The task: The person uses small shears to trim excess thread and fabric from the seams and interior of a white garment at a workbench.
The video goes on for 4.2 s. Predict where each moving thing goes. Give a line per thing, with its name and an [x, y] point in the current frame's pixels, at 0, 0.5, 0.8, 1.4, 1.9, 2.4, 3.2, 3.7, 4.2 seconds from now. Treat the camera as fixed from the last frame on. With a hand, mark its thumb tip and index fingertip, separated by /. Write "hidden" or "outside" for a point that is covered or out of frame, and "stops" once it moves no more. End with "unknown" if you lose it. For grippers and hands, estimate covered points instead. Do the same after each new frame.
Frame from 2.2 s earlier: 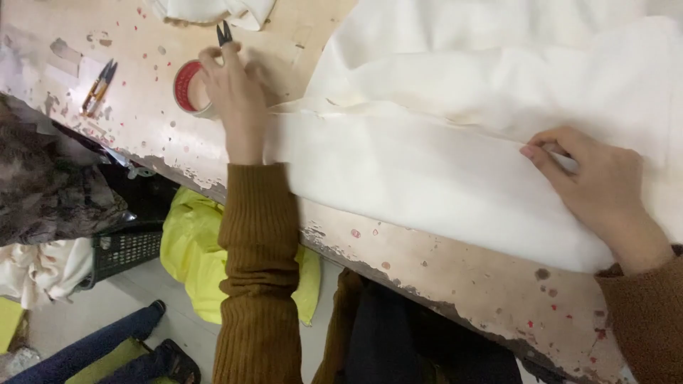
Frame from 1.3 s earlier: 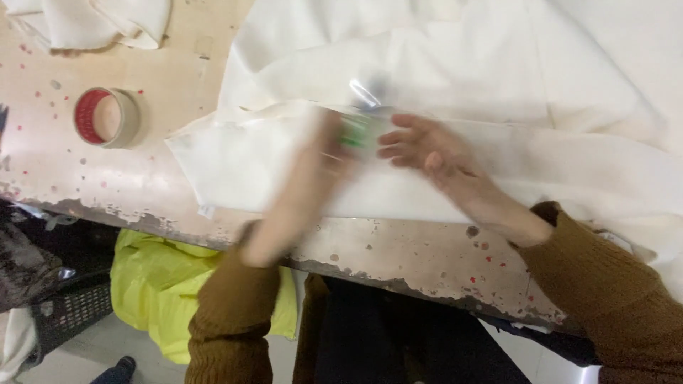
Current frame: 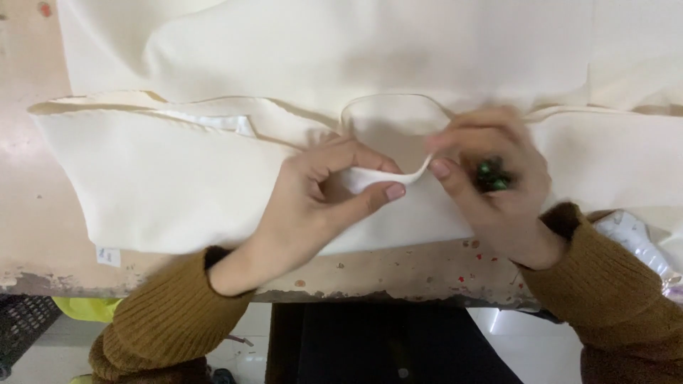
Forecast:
green-handled thread snips: [492, 175] [443, 217] [478, 194] [497, 165] [461, 221] [474, 193] [461, 193] [454, 198] [457, 198]
white garment: [384, 123] [386, 132] [394, 134] [392, 133] [396, 133] [394, 131] [383, 132] stops
left hand: [399, 191]/[402, 173] [404, 197]/[404, 188] [411, 213]/[412, 200] [394, 194]/[401, 185] [411, 208]/[411, 204] [410, 216]/[417, 200] [393, 198]/[407, 191] stops
right hand: [435, 161]/[435, 147] [420, 187]/[417, 185] [437, 189]/[427, 192] [437, 162]/[440, 146] [436, 202]/[427, 207] [438, 201]/[430, 214] [445, 200]/[453, 173] [434, 203]/[446, 179] [438, 204]/[444, 180]

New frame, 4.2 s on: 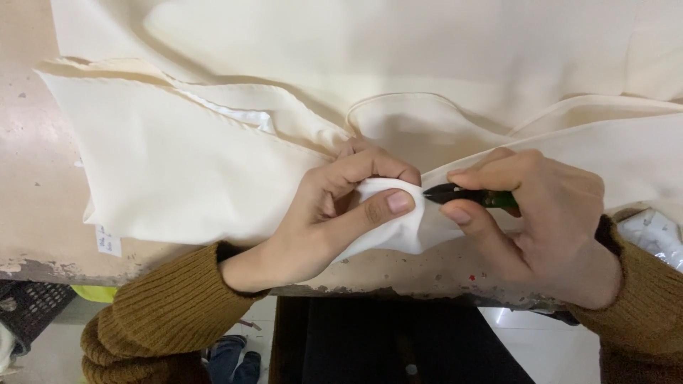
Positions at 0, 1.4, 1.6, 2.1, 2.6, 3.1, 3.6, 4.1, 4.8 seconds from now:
green-handled thread snips: [474, 196] [492, 220] [484, 209] [518, 225] [505, 210] [465, 219] [503, 188] [506, 230] [474, 191]
left hand: [403, 197]/[418, 192] [418, 208]/[423, 196] [422, 209]/[427, 196] [421, 212]/[426, 196] [419, 210]/[422, 203] [413, 195]/[399, 204] [420, 217]/[410, 212] [419, 225]/[410, 224] [408, 203]/[407, 191]
right hand: [453, 202]/[459, 176] [430, 198]/[438, 186] [451, 194]/[450, 199] [434, 205]/[439, 201] [437, 206]/[429, 190] [423, 188]/[429, 189] [441, 194]/[439, 199] [439, 223]/[433, 221] [447, 200]/[467, 153]

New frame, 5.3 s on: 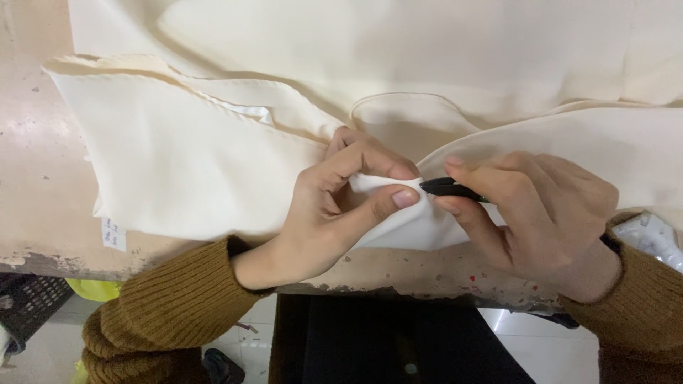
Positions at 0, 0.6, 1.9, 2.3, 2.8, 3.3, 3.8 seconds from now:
green-handled thread snips: [457, 189] [459, 192] [462, 191] [462, 194] [462, 193] [467, 232] hidden
white garment: [395, 123] [390, 124] [387, 122] [385, 123] [384, 125] [388, 82] [395, 114]
left hand: [411, 195]/[412, 186] [413, 198]/[414, 188] [411, 197]/[415, 187] [409, 194]/[412, 188] [408, 196]/[412, 190] [437, 230]/[463, 172] [21, 172]/[25, 29]
right hand: [441, 198]/[460, 162] [445, 200]/[456, 168] [449, 195]/[456, 169] [443, 201]/[454, 169] [445, 201]/[456, 169] [478, 190]/[412, 180] [489, 236]/[450, 84]

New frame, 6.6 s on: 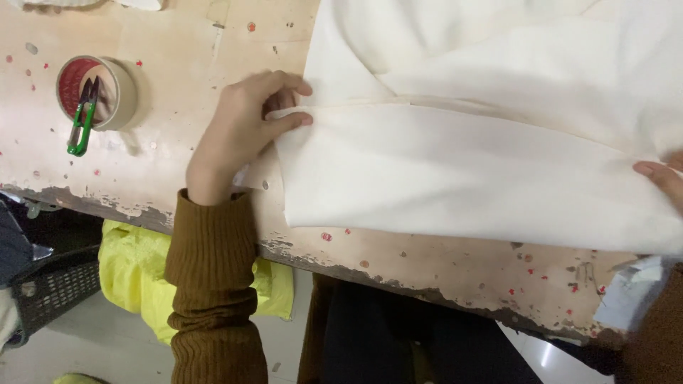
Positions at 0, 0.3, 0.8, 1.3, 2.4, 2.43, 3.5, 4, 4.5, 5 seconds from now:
green-handled thread snips: [83, 115] [83, 115] [83, 115] [83, 115] [83, 115] [83, 115] [83, 115] [83, 115] [83, 115] [68, 112]
white garment: [480, 123] [490, 116] [523, 133] [519, 135] [510, 141] [509, 141] [506, 139] [507, 137] [463, 118] [511, 114]
left hand: [307, 123]/[309, 95] [401, 134]/[381, 87] [510, 216]/[518, 192] [511, 199]/[516, 191] [504, 211]/[505, 200] [504, 212]/[505, 199] [503, 214]/[513, 199] [498, 205]/[509, 190] [192, 65]/[193, 58] [77, 123]/[85, 108]
right hand: [638, 165]/[629, 168] [523, 170]/[548, 118] [507, 214]/[521, 169] [524, 191]/[548, 161] [522, 207]/[523, 198] [522, 205]/[523, 198] [527, 210]/[524, 207] [524, 205]/[537, 177] [529, 158]/[530, 147] [572, 146]/[569, 139]

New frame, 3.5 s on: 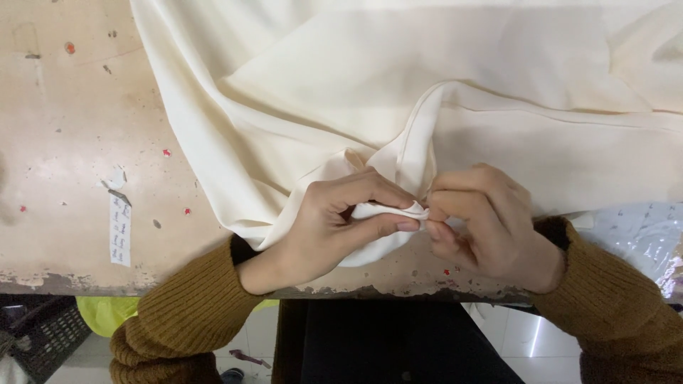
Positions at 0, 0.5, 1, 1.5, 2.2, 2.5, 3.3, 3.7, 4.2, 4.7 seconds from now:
green-handled thread snips: outside outside outside outside [563, 145] [509, 198] [540, 232] [535, 256] [521, 227] [484, 210]
white garment: [408, 128] [404, 129] [372, 102] [414, 98] [482, 127] [457, 134] [431, 136] [428, 135] [424, 135] [417, 133]
left hand: [409, 228]/[416, 209] [401, 220]/[410, 200] [2, 130]/[0, 120] outside [434, 160]/[420, 129] [442, 193]/[431, 184] [439, 226]/[437, 209] [437, 229]/[439, 210] [437, 231]/[439, 214] [425, 211]/[428, 201]
right hand: [436, 219]/[436, 210] [435, 209]/[442, 174] [450, 135]/[451, 119] [479, 125]/[477, 114] [529, 147]/[503, 143] [449, 194]/[451, 187] [456, 221]/[457, 205] [457, 225]/[461, 210] [479, 216]/[474, 222] [468, 219]/[480, 188]

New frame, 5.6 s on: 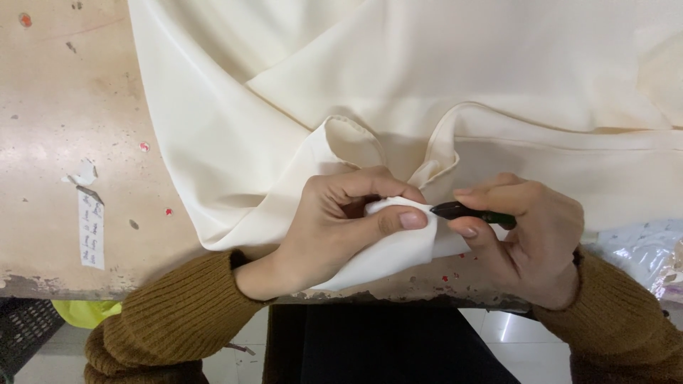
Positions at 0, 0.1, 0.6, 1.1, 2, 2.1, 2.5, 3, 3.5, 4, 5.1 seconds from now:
green-handled thread snips: [475, 214] [462, 214] [465, 227] [463, 226] [456, 222] [465, 216] [513, 218] [466, 238] [500, 217] [499, 219] [523, 227]
left hand: [418, 217]/[422, 204] [418, 218]/[421, 205] [422, 227]/[424, 212] [418, 229]/[424, 214] [415, 228]/[421, 209] [418, 227]/[422, 209] [415, 223]/[429, 213] [410, 220]/[418, 216] [419, 233]/[425, 221] [422, 234]/[428, 219] [416, 220]/[422, 209]
right hand: [461, 221]/[466, 196] [457, 223]/[478, 197] [462, 238]/[495, 212] [460, 238]/[494, 209] [452, 229]/[484, 208] [467, 219]/[487, 201] [456, 241]/[484, 171] [446, 229]/[432, 222] [460, 215]/[447, 222] [463, 224]/[462, 203] [497, 245]/[502, 189]

